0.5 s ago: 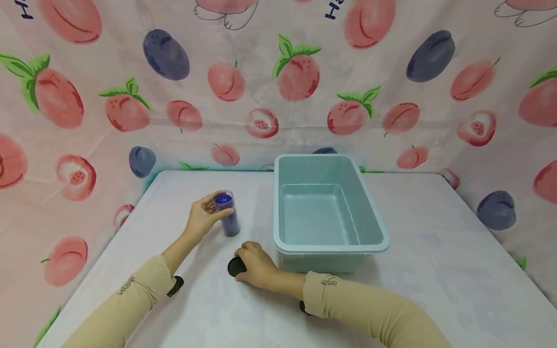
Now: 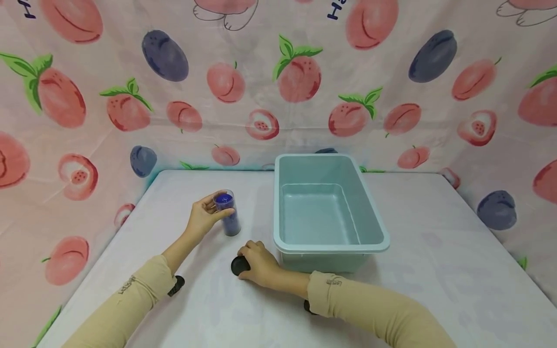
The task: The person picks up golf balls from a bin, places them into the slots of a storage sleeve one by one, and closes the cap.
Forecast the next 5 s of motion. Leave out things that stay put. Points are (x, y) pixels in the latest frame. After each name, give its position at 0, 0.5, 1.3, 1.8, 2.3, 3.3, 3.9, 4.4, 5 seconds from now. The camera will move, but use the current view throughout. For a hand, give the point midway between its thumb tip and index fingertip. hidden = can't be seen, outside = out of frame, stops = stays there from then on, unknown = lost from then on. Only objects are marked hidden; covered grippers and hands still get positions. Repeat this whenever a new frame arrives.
black round cap: (239, 265) (237, 257) (233, 253) (233, 251) (231, 250) (227, 210) (217, 188) (211, 180) (213, 184)
right hand: (240, 266) (237, 257) (233, 254) (229, 249) (229, 252) (223, 211) (213, 190) (206, 182) (211, 187)

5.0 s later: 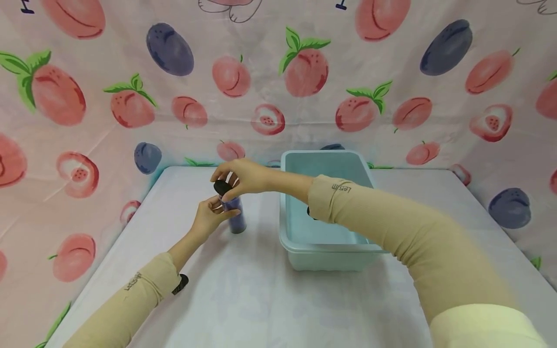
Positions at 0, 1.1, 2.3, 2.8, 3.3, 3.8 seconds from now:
left hand: (237, 203) (237, 204) (237, 205) (237, 205) (225, 197) (220, 198)
right hand: (220, 191) (226, 197) (229, 199) (227, 198) (237, 195) (245, 194)

